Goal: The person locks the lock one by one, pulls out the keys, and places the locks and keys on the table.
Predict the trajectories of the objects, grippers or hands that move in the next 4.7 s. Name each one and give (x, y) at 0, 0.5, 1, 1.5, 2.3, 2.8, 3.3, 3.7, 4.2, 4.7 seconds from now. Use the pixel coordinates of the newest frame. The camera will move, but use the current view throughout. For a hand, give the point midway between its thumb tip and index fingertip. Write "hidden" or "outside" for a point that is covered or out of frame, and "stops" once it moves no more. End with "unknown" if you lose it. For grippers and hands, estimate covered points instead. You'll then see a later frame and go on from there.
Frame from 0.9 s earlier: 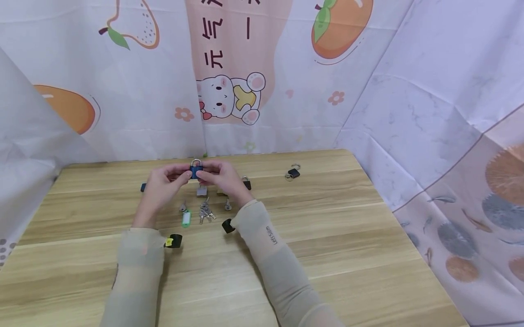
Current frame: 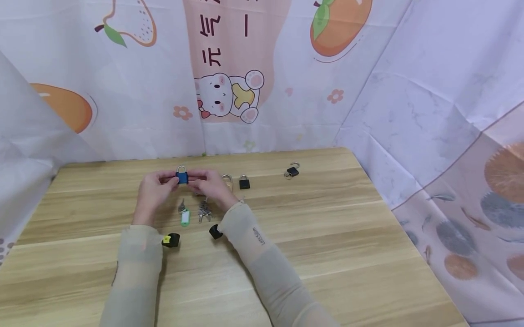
larger blue padlock: (183, 176) (181, 184) (181, 187) stops
small blue padlock: (143, 186) (143, 186) (143, 186) (143, 186) (143, 186) (145, 185) (149, 183) (154, 185) (161, 186) (172, 166)
small blue padlock's keys on a ring: (144, 192) (144, 192) (144, 192) (144, 192) (144, 192) (148, 193) hidden hidden hidden (170, 179)
left hand: (180, 177) (179, 185) (179, 189) (179, 190) (140, 182) (142, 185) (147, 184) (153, 187) (162, 187) (173, 165)
right hand: (190, 178) (188, 184) (187, 188) (186, 190) (178, 187) (167, 191) (165, 190) (165, 189) (164, 188) (183, 164)

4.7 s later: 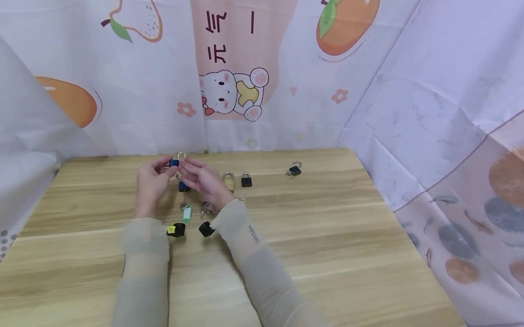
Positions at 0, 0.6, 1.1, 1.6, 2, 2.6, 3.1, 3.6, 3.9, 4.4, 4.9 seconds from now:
small blue padlock: (175, 163) (218, 157) (226, 160) (228, 156) (227, 156) (226, 158) (226, 159) (229, 158) (234, 155) (230, 151) (230, 152)
small blue padlock's keys on a ring: (173, 175) (219, 172) (226, 171) (228, 168) (227, 168) (224, 170) (224, 170) (227, 169) (232, 165) stops
left hand: (176, 161) (220, 156) (229, 158) (232, 160) (232, 160) (228, 159) (230, 160) (233, 159) (239, 163) stops
right hand: (186, 161) (228, 151) (230, 149) (231, 144) (232, 146) (230, 149) (230, 153) (233, 150) (237, 146) (233, 149) (233, 152)

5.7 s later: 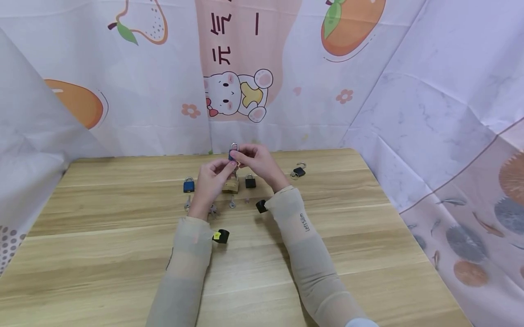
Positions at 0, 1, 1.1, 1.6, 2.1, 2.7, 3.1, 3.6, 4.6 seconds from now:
small blue padlock: (232, 153) (241, 143) (241, 143) (241, 144) (238, 146) (237, 148) (234, 150) (233, 151) (204, 155)
small blue padlock's keys on a ring: (233, 165) (235, 163) (235, 164) (211, 159) (197, 167) (199, 172) (199, 171) (201, 173) (202, 178)
left hand: (240, 163) (241, 164) (239, 163) (214, 158) (201, 164) (202, 171) (202, 169) (204, 174) (201, 158)
right hand: (235, 155) (244, 145) (244, 145) (243, 144) (240, 146) (239, 148) (237, 150) (235, 152) (206, 156)

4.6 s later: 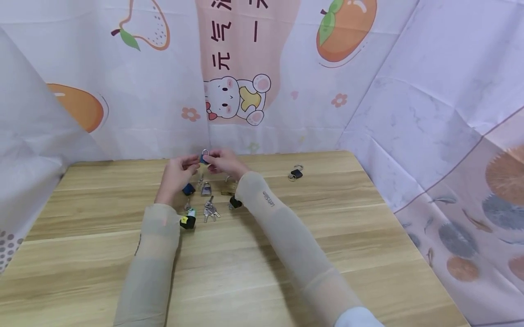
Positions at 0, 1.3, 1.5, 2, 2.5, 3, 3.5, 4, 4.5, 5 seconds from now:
small blue padlock: (204, 157) (200, 170) stops
black padlock: (296, 173) (296, 173) (296, 173) (296, 173) (296, 173) (296, 173) (297, 174) (289, 178) (284, 175) (271, 178)
black padlock's key on a ring: (292, 178) (292, 178) (292, 178) (292, 178) (292, 178) (292, 178) (291, 179) (281, 182) (273, 179) (264, 182)
left hand: (200, 161) (200, 172) (200, 173) (200, 172) (216, 164) (265, 175) (287, 186) (284, 189) (278, 179) (271, 185)
right hand: (205, 158) (204, 168) (205, 168) (206, 168) (236, 153) (300, 163) (300, 176) (291, 181) (286, 178) (274, 179)

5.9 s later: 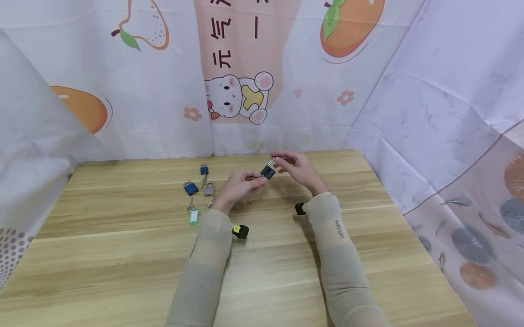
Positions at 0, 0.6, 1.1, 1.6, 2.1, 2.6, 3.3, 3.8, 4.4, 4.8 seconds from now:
black padlock: (269, 171) (267, 169) (268, 168) (268, 169) (268, 164) stops
left hand: (270, 180) (270, 179) (271, 178) (271, 180) (272, 173) (271, 173) stops

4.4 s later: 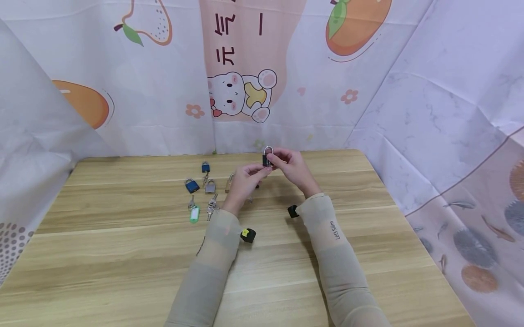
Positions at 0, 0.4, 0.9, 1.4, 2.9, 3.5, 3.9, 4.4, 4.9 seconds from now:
black padlock: (268, 159) (268, 159) (267, 159) (268, 159) (276, 152) (275, 157) (274, 158) (272, 161) (272, 162)
black padlock's key on a ring: (268, 170) (268, 170) (267, 170) (268, 170) (272, 175) (271, 183) (269, 189) (269, 200) (272, 193)
left hand: (276, 168) (276, 168) (276, 169) (275, 169) (279, 179) (277, 190) (277, 193) stops
right hand: (271, 155) (271, 156) (272, 157) (271, 156) (281, 149) (279, 154) (278, 155) (276, 158) (276, 158)

